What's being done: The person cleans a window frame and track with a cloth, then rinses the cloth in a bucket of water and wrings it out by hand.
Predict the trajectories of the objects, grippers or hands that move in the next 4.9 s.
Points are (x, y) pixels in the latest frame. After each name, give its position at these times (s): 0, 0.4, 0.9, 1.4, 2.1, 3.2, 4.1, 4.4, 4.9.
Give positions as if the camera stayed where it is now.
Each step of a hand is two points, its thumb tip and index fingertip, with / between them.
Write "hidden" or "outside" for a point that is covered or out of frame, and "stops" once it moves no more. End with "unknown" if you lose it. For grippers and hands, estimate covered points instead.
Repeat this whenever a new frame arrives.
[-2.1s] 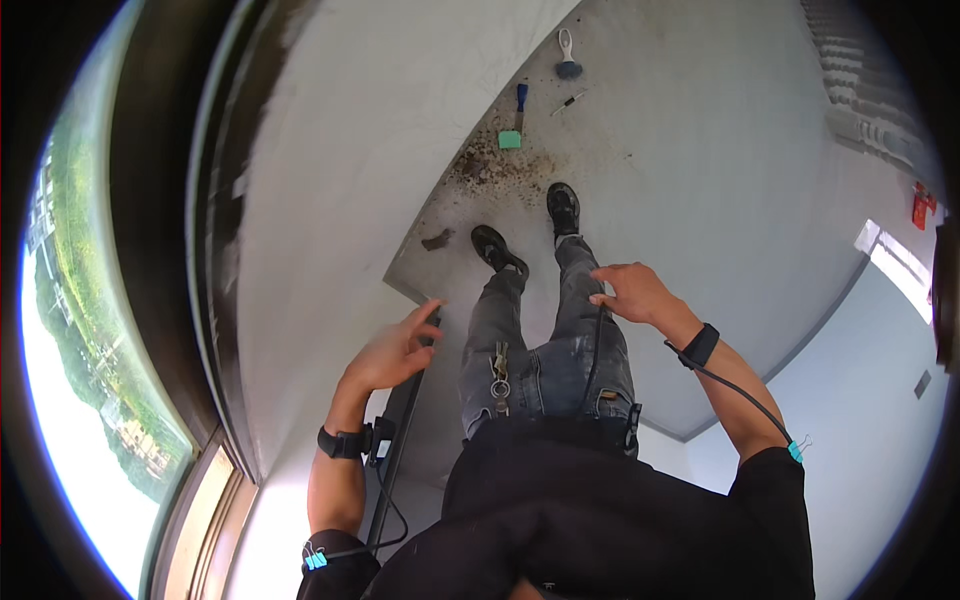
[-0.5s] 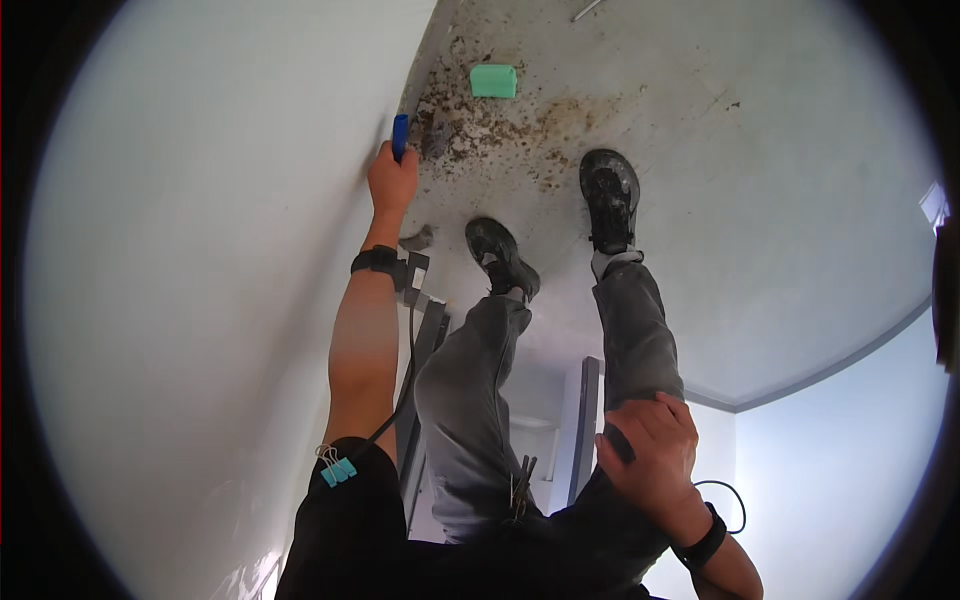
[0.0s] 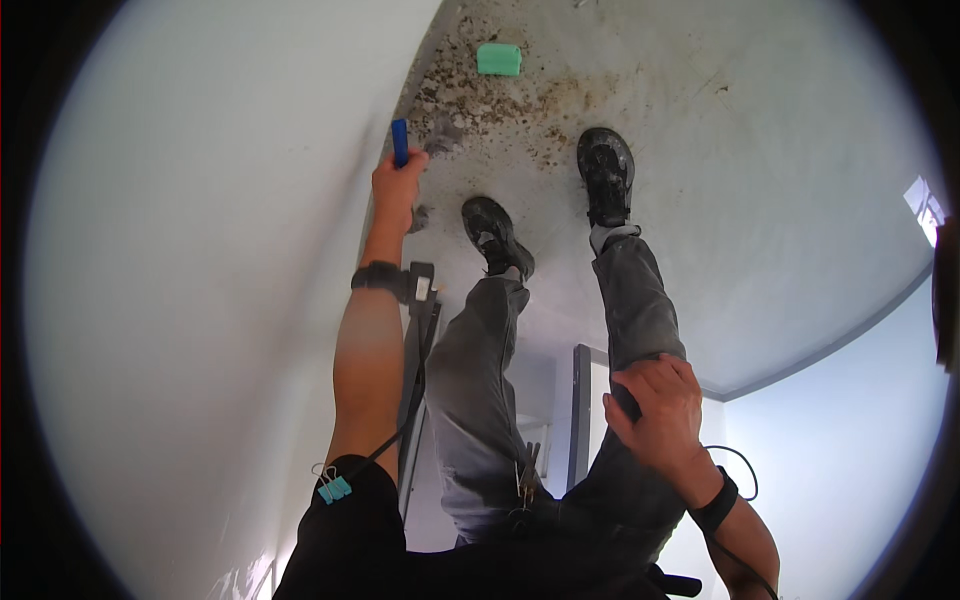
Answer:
blue-handled scraper: (401, 157) outside outside outside outside outside (277, 572) (268, 574) (265, 599)
small gray cloth: (441, 141) (414, 341) (458, 565) outside (338, 565) (276, 567) (246, 520) (251, 529) (260, 527)
left hand: (421, 153)/(422, 158) (375, 453)/(370, 435) outside outside (326, 599)/(323, 597) outside/(303, 593) (272, 581)/(265, 581) (265, 568)/(260, 565) (261, 558)/(263, 559)
right hand: (614, 398)/(623, 381) (586, 414)/(584, 388) outside outside outside outside/(260, 592) (251, 560)/(234, 550) (253, 567)/(239, 562) (265, 568)/(256, 563)

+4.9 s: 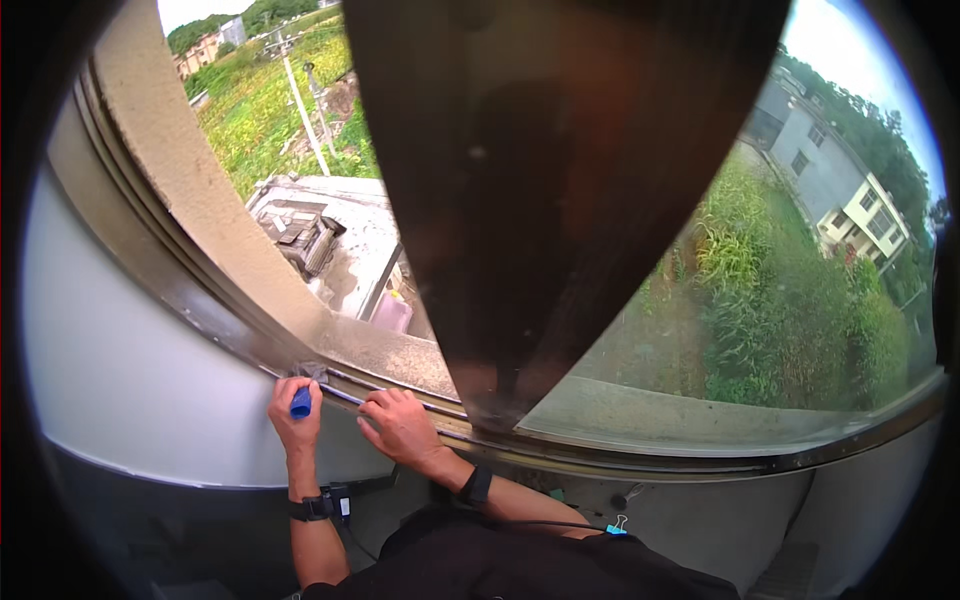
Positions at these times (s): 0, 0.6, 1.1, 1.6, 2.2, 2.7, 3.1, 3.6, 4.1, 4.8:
blue-handled scraper: (303, 397) (297, 393) (298, 393) (301, 391) (324, 404) (327, 409) (312, 418) (317, 403) (303, 414) (315, 386)
left hand: (314, 386)/(309, 386) (309, 386)/(307, 386) (309, 385)/(306, 385) (313, 385)/(311, 383) (336, 395)/(330, 390) (339, 398)/(333, 392) (322, 401)/(315, 394) (329, 391)/(324, 383) (316, 401)/(312, 395) (321, 377)/(317, 370)

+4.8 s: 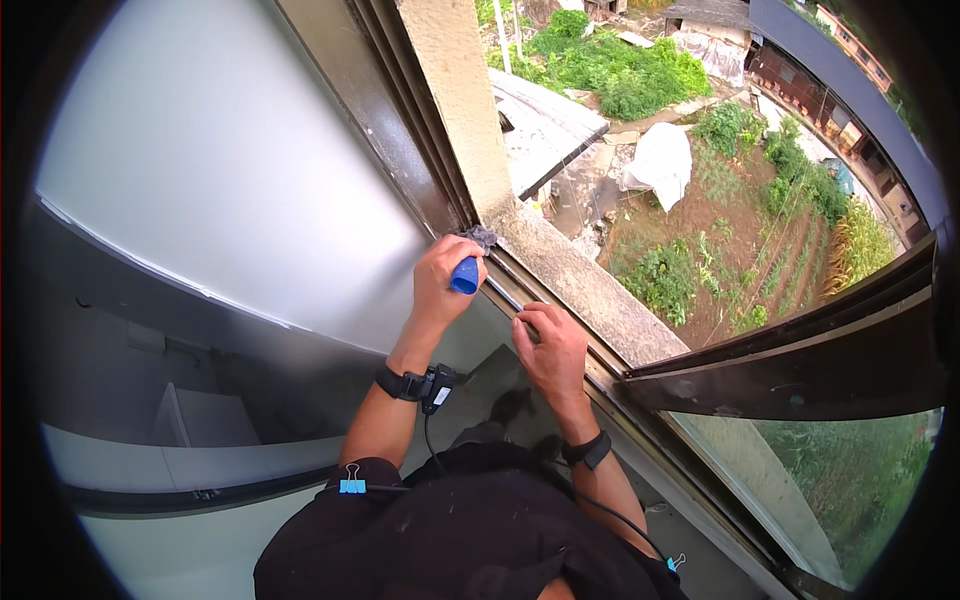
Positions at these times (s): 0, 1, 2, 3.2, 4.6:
blue-handled scraper: (468, 268) (475, 222) (477, 220) (501, 249) (518, 330)
small gray cloth: (478, 238) hidden (496, 246) (534, 287) (582, 345)
left hand: (480, 262)/(479, 252) (490, 229)/(478, 232) (491, 226)/(478, 228) (516, 262)/(502, 262) (550, 339)/(556, 337)
right hand: (517, 323)/(524, 320) (515, 319)/(522, 317) (519, 320)/(524, 317) (575, 394)/(579, 393) (572, 384)/(576, 385)

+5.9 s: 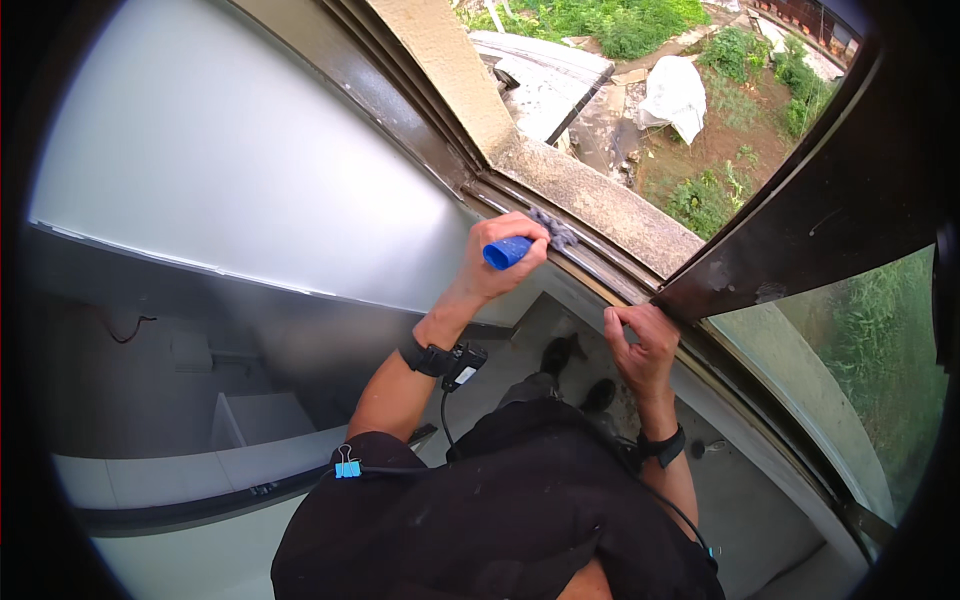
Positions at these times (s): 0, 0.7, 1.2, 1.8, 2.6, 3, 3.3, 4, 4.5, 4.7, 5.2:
blue-handled scraper: (518, 247) (443, 190) (463, 233) (434, 329) (454, 319) (455, 317) (449, 318) (468, 301) (497, 299) (497, 290) (448, 248)
small gray cloth: (552, 229) (485, 186) (503, 199) (508, 195) (479, 183) (473, 189) (500, 209) (728, 387) (683, 357) (662, 338) (528, 278)
left hand: (542, 243)/(542, 240) (467, 181)/(466, 179) (495, 221)/(505, 222) (458, 321)/(466, 322) (477, 316)/(483, 316) (480, 315)/(485, 313) (474, 315)/(478, 312) (497, 302)/(502, 304) (527, 306)/(532, 309) (533, 300)/(536, 305) (470, 245)/(483, 248)
right hand: (612, 313)/(615, 316) (604, 311)/(607, 313) (603, 285)/(608, 280) (532, 204)/(511, 192) (496, 179)/(487, 172) (487, 198)/(484, 195) (515, 222)/(511, 212) (715, 401)/(728, 391) (680, 365)/(687, 378) (656, 347)/(664, 364) (537, 302)/(531, 291)

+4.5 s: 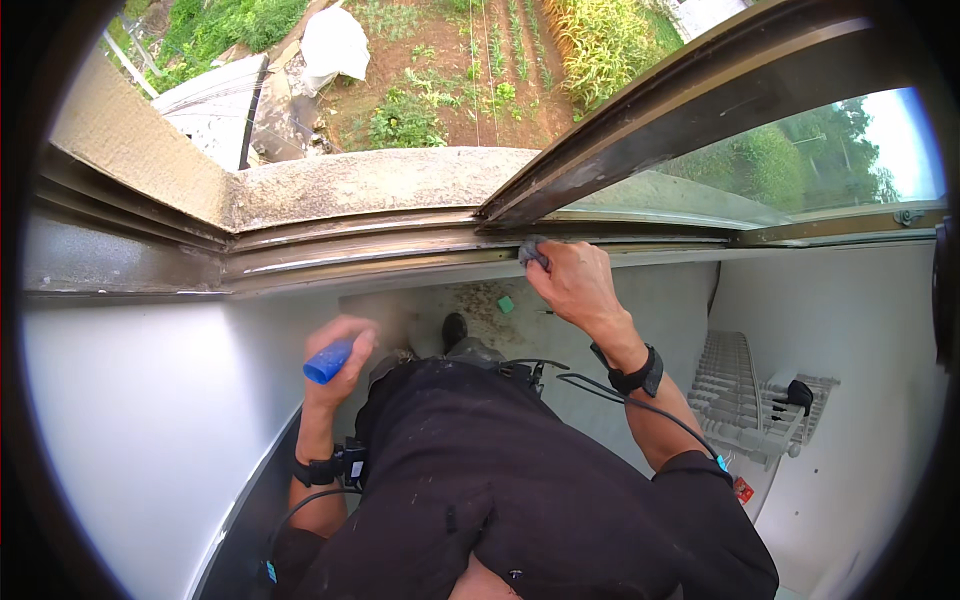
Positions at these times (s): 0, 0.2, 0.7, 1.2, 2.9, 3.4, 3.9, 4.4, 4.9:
blue-handled scraper: (339, 354) (335, 348) (262, 357) (342, 329) (458, 263) (463, 265) (462, 263) (479, 265) (429, 268)
small gray cloth: (533, 253) (504, 255) (361, 315) (685, 248) (718, 237) (709, 236) (698, 235) (707, 239) (641, 234)
left hand: (368, 334)/(373, 333) (371, 326)/(376, 326) (276, 334)/(288, 325) (369, 312)/(377, 308) (490, 255)/(491, 256) (492, 256)/(495, 257) (491, 253)/(494, 254) (510, 253)/(514, 253) (476, 247)/(479, 250)
right hand: (537, 261)/(550, 266) (506, 265)/(522, 271) (391, 328)/(371, 323) (683, 252)/(678, 247) (717, 239)/(717, 246) (709, 240)/(707, 247) (702, 237)/(700, 246) (707, 237)/(708, 248) (644, 233)/(649, 248)

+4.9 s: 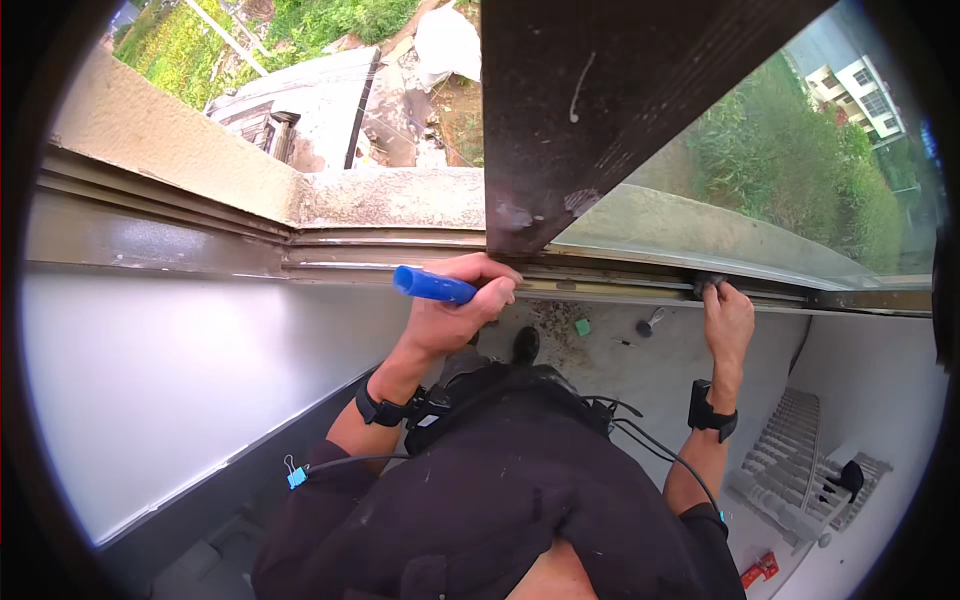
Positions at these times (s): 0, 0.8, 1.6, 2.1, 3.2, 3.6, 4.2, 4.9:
blue-handled scraper: (458, 291) (470, 252) (423, 252) (415, 253) (440, 265) (455, 257) (498, 250) (514, 233)
small gray cloth: (708, 283) (537, 269) (503, 258) (684, 291) (808, 284) (783, 279) (607, 253) (711, 184)
left hand: (506, 278)/(512, 281) (500, 249)/(498, 253) (452, 250)/(452, 255) (449, 253)/(447, 257) (468, 246)/(460, 252) (482, 243)/(470, 236) (537, 250)/(529, 237) (547, 240)/(536, 232)
right hand: (711, 283)/(715, 300) (539, 271)/(554, 289) (507, 274)/(523, 284) (687, 295)/(690, 298) (805, 285)/(807, 287) (779, 281)/(781, 285) (607, 260)/(617, 262) (680, 203)/(701, 193)

